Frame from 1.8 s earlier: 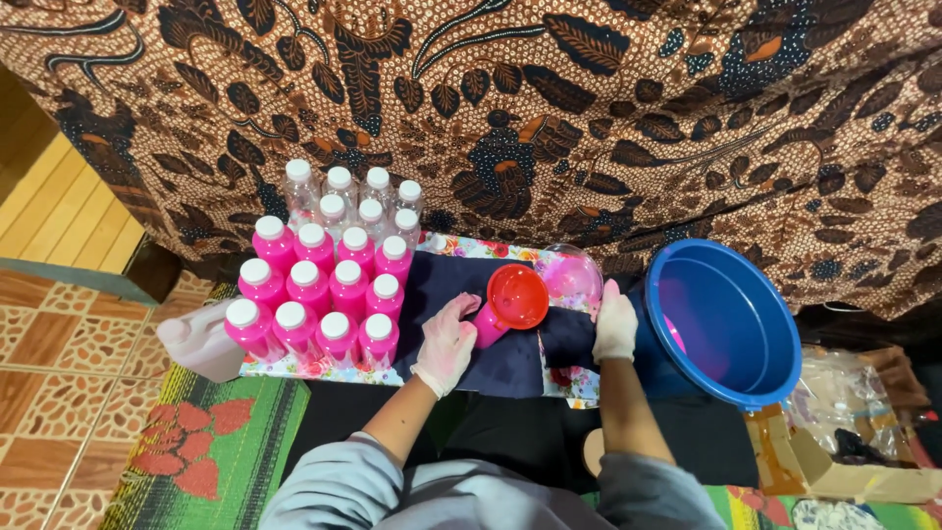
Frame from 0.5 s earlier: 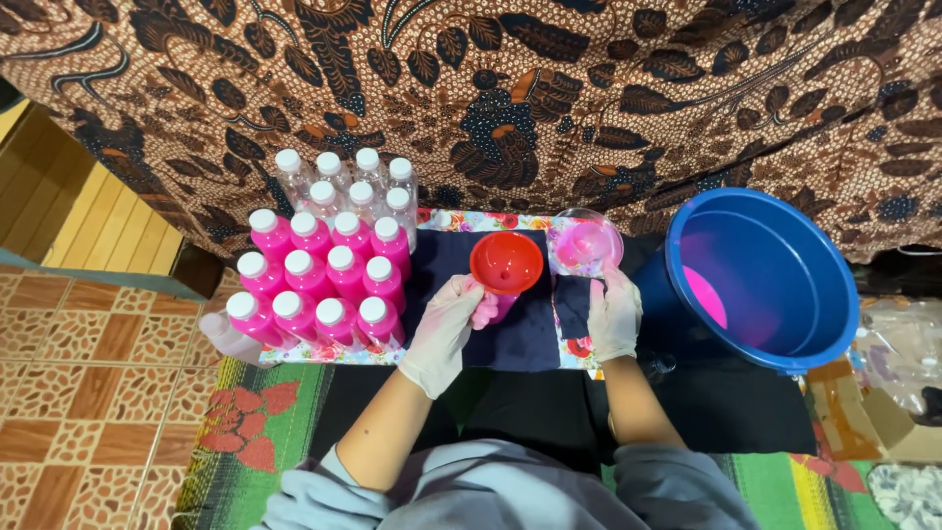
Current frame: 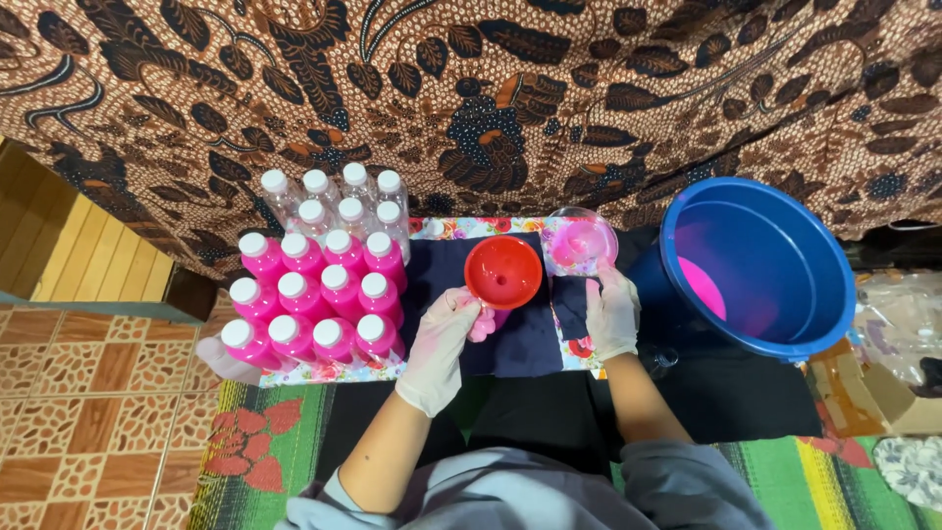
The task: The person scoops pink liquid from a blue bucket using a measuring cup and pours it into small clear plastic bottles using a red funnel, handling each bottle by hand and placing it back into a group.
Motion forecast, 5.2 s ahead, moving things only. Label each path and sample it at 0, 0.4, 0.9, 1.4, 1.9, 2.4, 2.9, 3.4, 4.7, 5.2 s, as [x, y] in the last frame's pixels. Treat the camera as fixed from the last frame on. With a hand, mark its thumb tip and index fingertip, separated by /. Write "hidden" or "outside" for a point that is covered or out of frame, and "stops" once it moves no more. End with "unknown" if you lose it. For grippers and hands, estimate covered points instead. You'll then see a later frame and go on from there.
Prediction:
red funnel: [503, 272] [509, 274] [504, 278] [500, 270] [501, 270] [585, 254] [578, 214] [595, 216] [595, 224] [595, 224]
left hand: [478, 300]/[478, 308] [485, 302]/[487, 311] [478, 304]/[482, 311] [476, 301]/[479, 308] [479, 300]/[481, 306] [572, 279]/[578, 284] [576, 231]/[581, 236] [590, 233]/[596, 238] [572, 357]/[587, 344] [490, 401]/[513, 389]
right hand: [585, 280]/[597, 264] [584, 279]/[597, 263] [587, 279]/[598, 262] [585, 279]/[596, 261] [585, 277]/[596, 261] [594, 272]/[596, 272] [591, 255]/[592, 255] [592, 265]/[594, 266] [600, 277]/[601, 269] [604, 280]/[605, 268]

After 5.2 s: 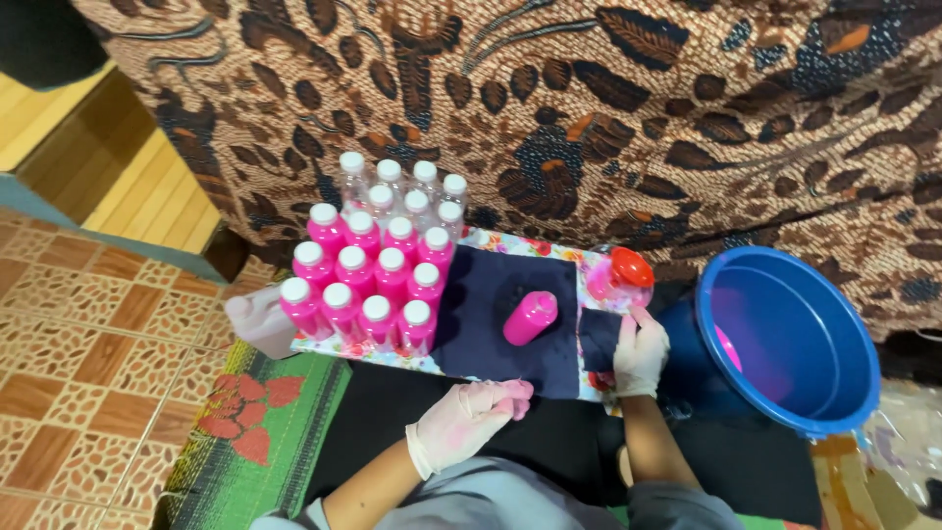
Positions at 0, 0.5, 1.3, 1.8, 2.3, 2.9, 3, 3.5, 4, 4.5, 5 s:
left hand: [506, 403]/[529, 397] [483, 348]/[504, 355] [501, 223]/[487, 209] [491, 226]/[490, 223] [580, 231]/[575, 230] [556, 294]/[539, 295] [557, 289]/[535, 294] [556, 297]/[556, 272] [568, 304]/[555, 278] [565, 302]/[542, 278] [567, 305]/[542, 270]
right hand: [629, 317]/[631, 306] [625, 314]/[632, 305] [617, 311]/[627, 308] [615, 309]/[623, 307] [612, 309]/[623, 307] stops

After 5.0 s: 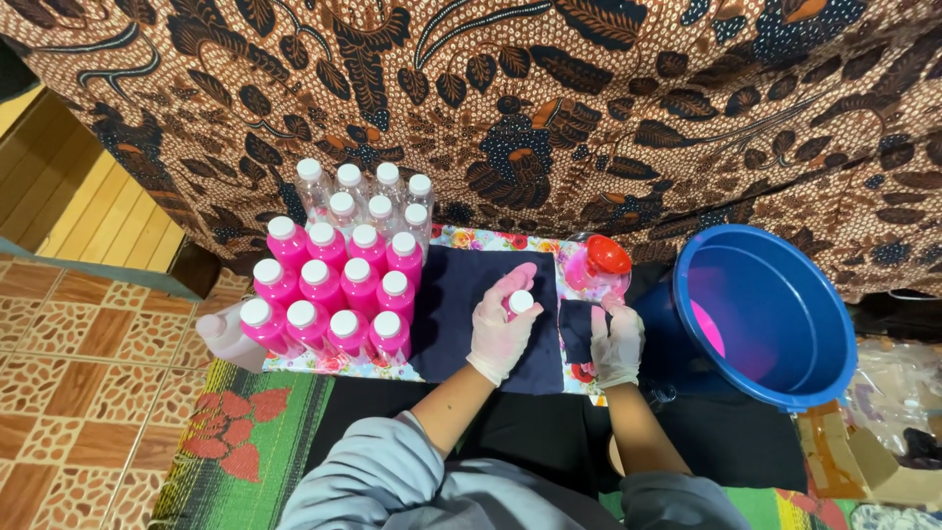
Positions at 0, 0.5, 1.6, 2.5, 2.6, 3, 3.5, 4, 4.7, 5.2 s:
plastic bottle of pink liquid: [511, 312] [513, 315] [522, 310] [521, 313] [541, 322] [542, 333] [528, 328] [533, 340] [517, 347] [510, 342]
white bottle cap: [521, 302] [523, 305] [530, 301] [527, 305] [548, 319] [550, 328] [535, 320] [542, 334] [527, 333] [519, 333]
small dark cloth: [577, 331] [577, 331] [583, 311] [596, 323] [586, 309] hidden hidden hidden [523, 323] [544, 330]
left hand: [548, 306]/[520, 272] [551, 306]/[533, 281] [551, 320]/[522, 284] [561, 319]/[522, 277] [586, 335]/[557, 291] [578, 350]/[548, 303] [561, 341]/[529, 296] [568, 355]/[537, 305] [543, 337]/[522, 310] [536, 356]/[509, 310]
right hand: [593, 305]/[604, 300] [593, 306]/[604, 301] [588, 293]/[592, 288] [632, 320]/[627, 310] [606, 318]/[599, 352] [547, 319]/[551, 338] [546, 329]/[534, 327] [546, 333]/[537, 325] [514, 326]/[517, 301] [521, 339]/[535, 311]

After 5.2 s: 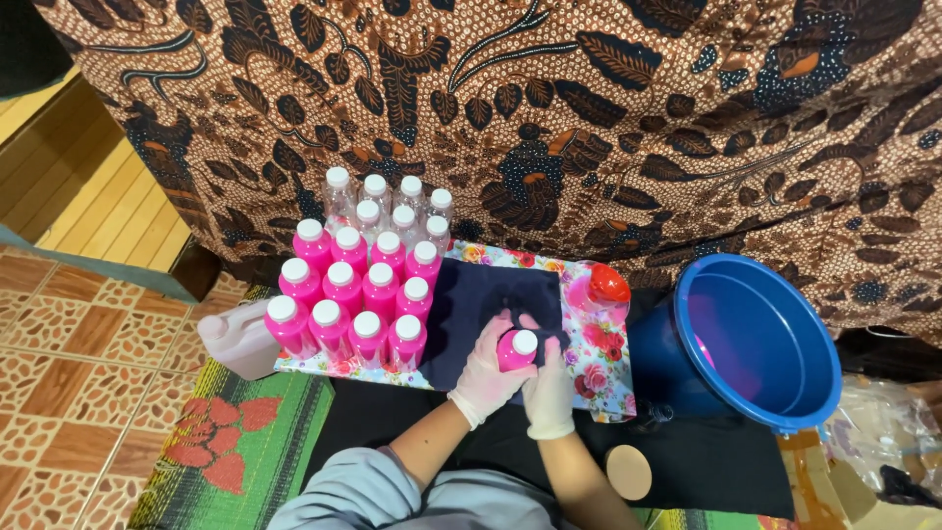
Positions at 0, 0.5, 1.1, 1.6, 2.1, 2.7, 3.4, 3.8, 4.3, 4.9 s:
plastic bottle of pink liquid: [514, 352] [509, 349] [509, 349] [509, 349] [509, 349] [509, 349] [524, 351] [535, 358] [484, 313] [321, 191]
white bottle cap: [524, 342] [519, 335] [519, 335] [519, 335] [519, 335] [519, 335] [533, 340] [539, 349] [478, 270] [317, 152]
small dark cloth: [543, 344] [527, 374] [562, 362] [580, 356] [605, 357] [593, 359] [590, 362] [583, 370] stops
left hand: [534, 370]/[509, 323] [492, 352]/[485, 304] [471, 329]/[483, 307] [494, 328]/[500, 301] [490, 324]/[500, 298] [488, 316]/[499, 296] [542, 344]/[541, 322] [548, 356]/[532, 345] [492, 283]/[482, 267] [315, 157]/[326, 176]
right hand: [520, 352]/[535, 326] [536, 373]/[541, 350] [548, 367]/[577, 332] [581, 360]/[594, 343] [623, 347]/[633, 348] [609, 358]/[631, 344] [589, 353]/[603, 330] [584, 345]/[584, 332] [587, 350]/[586, 337] [593, 356]/[589, 342]

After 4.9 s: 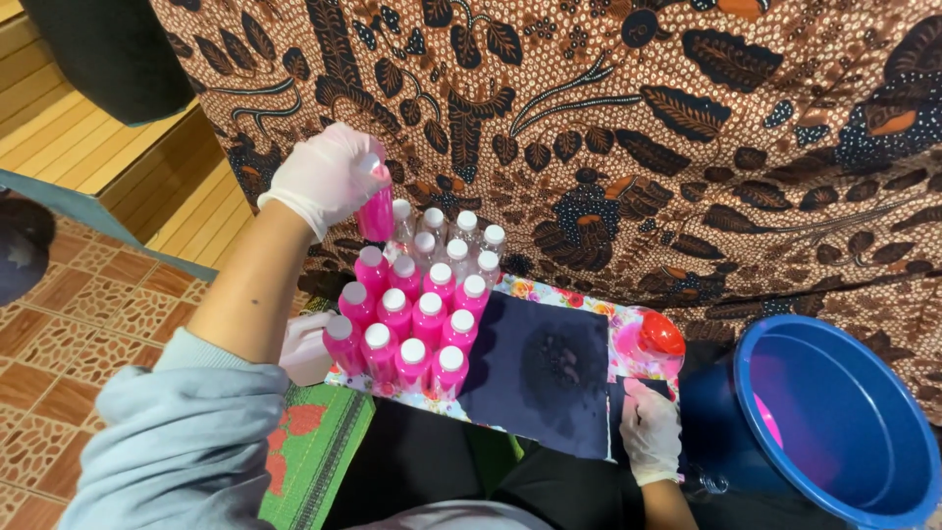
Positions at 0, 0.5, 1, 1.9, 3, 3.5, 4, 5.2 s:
plastic bottle of pink liquid: [375, 206] [386, 220] [390, 227] [404, 243] [394, 249] stops
white bottle cap: [375, 171] hidden hidden hidden [393, 237] stops
left hand: [373, 175]/[381, 193] [384, 192]/[391, 199] [388, 198]/[396, 208] [401, 228]/[405, 233] [388, 205]/[377, 214] [430, 230]/[426, 237] [431, 237]/[432, 234] [536, 313]/[519, 311]

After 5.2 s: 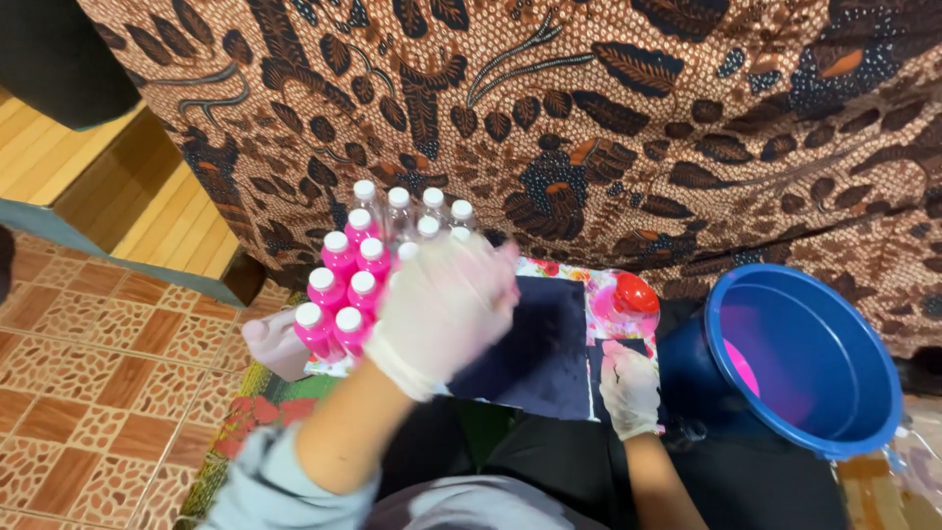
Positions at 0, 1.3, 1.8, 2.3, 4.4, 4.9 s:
small dark cloth: [598, 372] [622, 366] [533, 326] [521, 349] [514, 314] hidden
empty clear capped bottle: hidden [540, 349] [521, 376] [527, 345] [527, 324] [530, 337]
left hand: [506, 280]/[490, 279] [552, 375]/[540, 334] [522, 343]/[525, 313] [518, 350]/[523, 320] [490, 327]/[516, 309] [508, 325]/[531, 307]
right hand: [609, 357]/[608, 350] [623, 377]/[629, 354] [533, 333]/[532, 301] [519, 379]/[512, 354] [519, 336]/[506, 315] [566, 348]/[553, 328]

